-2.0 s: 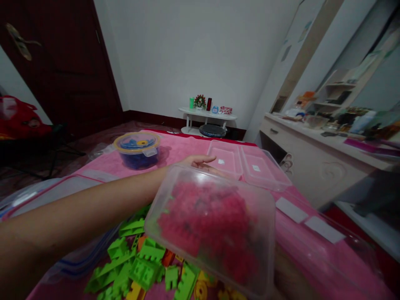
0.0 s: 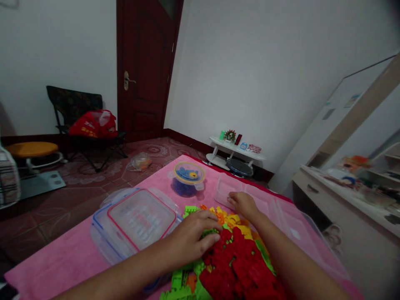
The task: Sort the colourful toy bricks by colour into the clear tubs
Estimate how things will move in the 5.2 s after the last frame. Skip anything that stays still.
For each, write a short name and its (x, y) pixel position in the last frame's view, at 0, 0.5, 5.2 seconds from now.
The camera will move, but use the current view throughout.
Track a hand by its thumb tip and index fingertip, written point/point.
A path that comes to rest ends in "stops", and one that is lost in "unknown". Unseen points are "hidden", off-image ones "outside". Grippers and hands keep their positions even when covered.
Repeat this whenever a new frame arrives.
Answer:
round clear tub: (188, 182) (189, 182) (230, 236)
round yellow-rimmed lid: (189, 173) (190, 174) (197, 190)
left hand: (220, 240)/(228, 236) (184, 174)/(183, 168) unknown
right hand: (231, 199)/(231, 201) (197, 179)/(204, 180) (266, 252)/(260, 266)

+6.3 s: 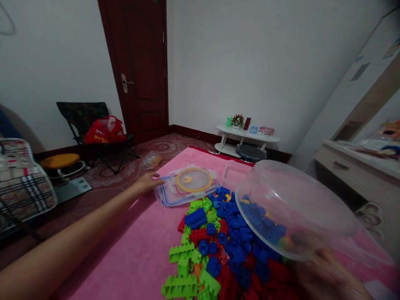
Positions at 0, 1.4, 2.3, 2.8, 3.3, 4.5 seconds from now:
round clear tub: (294, 212) (203, 170) (206, 174) stops
round yellow-rimmed lid: (194, 180) hidden (159, 195) stops
large blue-rimmed lid: (184, 188) hidden (145, 211) stops
red-rimmed clear lid: (189, 184) hidden (152, 203) stops
heap of colourful toy bricks: (228, 250) (228, 250) (228, 250) (228, 250) (226, 245) (221, 233)
right hand: (312, 236)/(315, 240) (210, 174)/(211, 176) (206, 230)/(198, 222) outside unknown

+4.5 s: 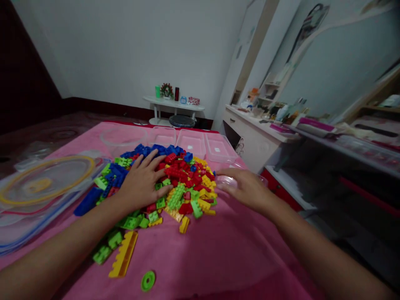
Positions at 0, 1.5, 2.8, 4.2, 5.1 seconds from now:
heap of colourful toy bricks: (159, 187) (173, 197) (165, 199) (170, 192) (170, 187)
left hand: (171, 185)/(166, 176) (165, 142)/(168, 142) (108, 249)/(112, 202) (114, 254)/(132, 192) (136, 176)/(141, 168)
right hand: (218, 186)/(215, 174) (188, 143)/(185, 140) (197, 212)/(204, 174) (188, 209)/(187, 178) (181, 162)/(181, 153)

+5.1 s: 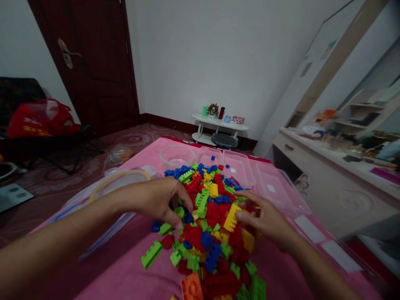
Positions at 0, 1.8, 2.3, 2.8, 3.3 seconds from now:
heap of colourful toy bricks: (206, 221) (204, 225) (198, 226) (199, 230) (197, 227)
right hand: (235, 211)/(233, 193) (245, 265)/(229, 222) (198, 180)/(199, 167) (212, 201)/(204, 191) (216, 180)/(213, 176)

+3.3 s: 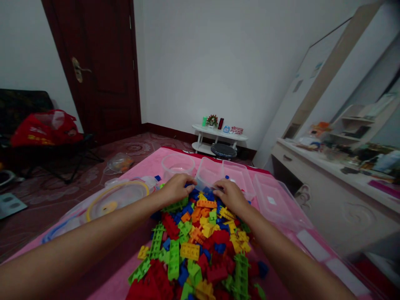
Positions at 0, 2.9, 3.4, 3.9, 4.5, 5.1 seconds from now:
heap of colourful toy bricks: (197, 242) (201, 222) stops
left hand: (192, 187)/(197, 185) (220, 212)/(218, 211) (220, 217)/(217, 211) (219, 218)/(214, 213) (216, 203)/(214, 194) (208, 201)/(209, 194)
right hand: (216, 192)/(213, 187) (228, 183)/(229, 184) (227, 175)/(228, 173) (229, 188)/(225, 186) (230, 184)/(229, 183) (240, 186)/(240, 186)

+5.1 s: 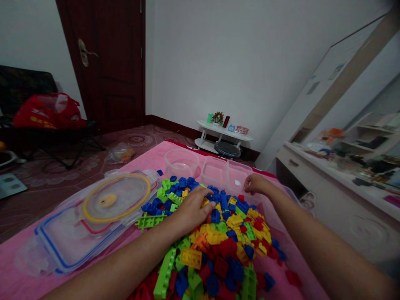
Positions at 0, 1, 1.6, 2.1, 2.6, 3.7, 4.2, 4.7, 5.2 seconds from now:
heap of colourful toy bricks: (209, 233) (205, 269) (206, 245) (205, 237) (205, 237) (208, 244) (207, 251) (207, 252) (202, 244)
left hand: (214, 203)/(215, 195) outside outside (167, 173)/(167, 172) (169, 176)/(166, 172) (199, 199)/(195, 185) (195, 263)/(205, 242) outside/(143, 226) outside/(187, 246)
right hand: (246, 189)/(246, 188) (262, 246)/(257, 223) outside/(221, 276) (234, 293)/(228, 256) (233, 295)/(228, 258) outside/(222, 258) outside/(229, 261) (268, 282)/(273, 249) (235, 245)/(234, 218)

